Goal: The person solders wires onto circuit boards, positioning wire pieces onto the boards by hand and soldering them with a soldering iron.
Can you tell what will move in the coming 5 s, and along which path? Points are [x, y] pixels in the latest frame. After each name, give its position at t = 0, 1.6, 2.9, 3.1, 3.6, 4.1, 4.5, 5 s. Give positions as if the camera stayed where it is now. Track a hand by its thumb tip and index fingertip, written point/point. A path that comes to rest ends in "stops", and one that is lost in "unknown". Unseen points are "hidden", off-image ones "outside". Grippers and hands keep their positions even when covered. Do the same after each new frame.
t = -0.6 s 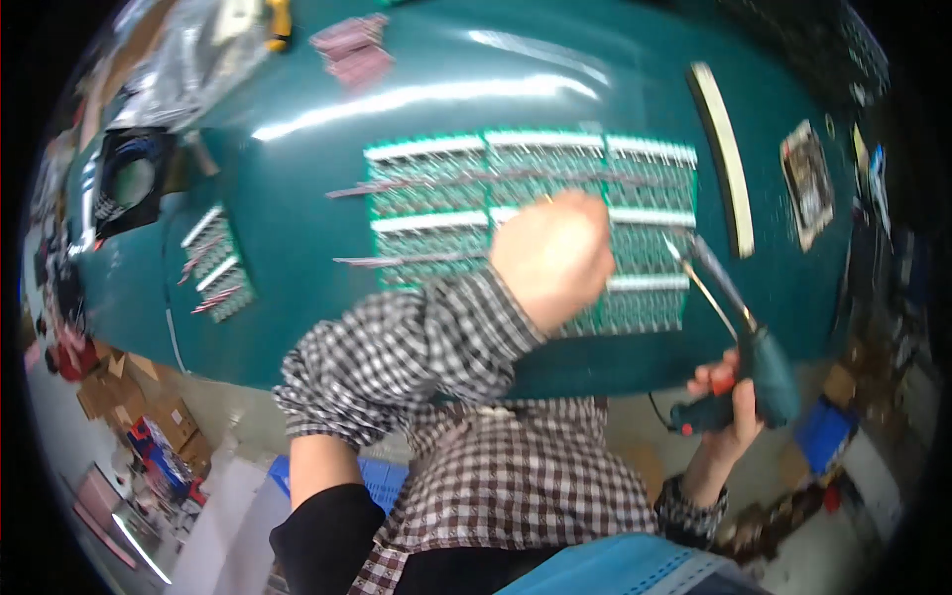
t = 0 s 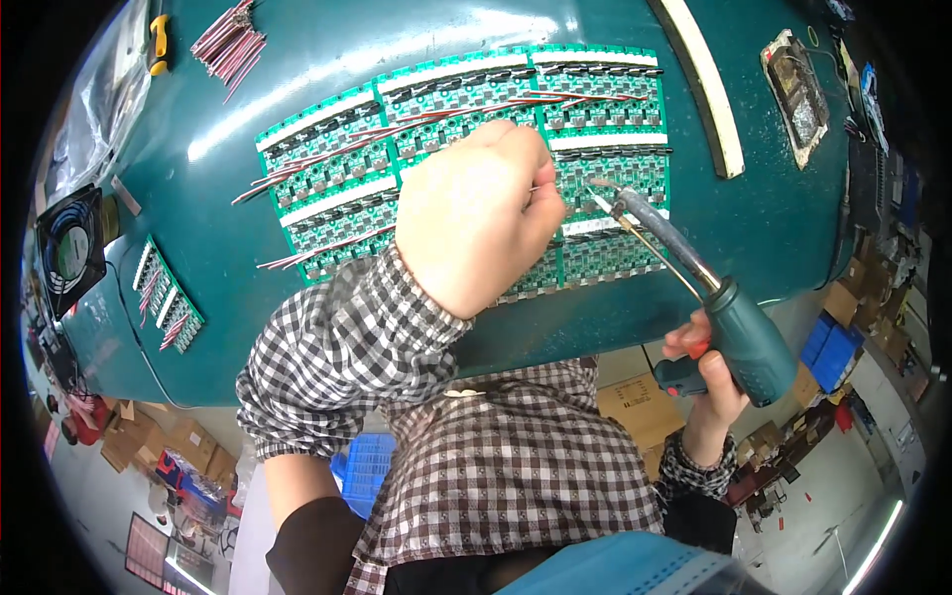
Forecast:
green soldering gun: [729, 315] [718, 314] [716, 314] [718, 311] [717, 312] [711, 315] stops
right hand: [704, 361]/[702, 305] [688, 354]/[685, 312] [672, 362]/[696, 305] [681, 360]/[691, 311] [686, 361]/[691, 312] [682, 356]/[684, 309] stops

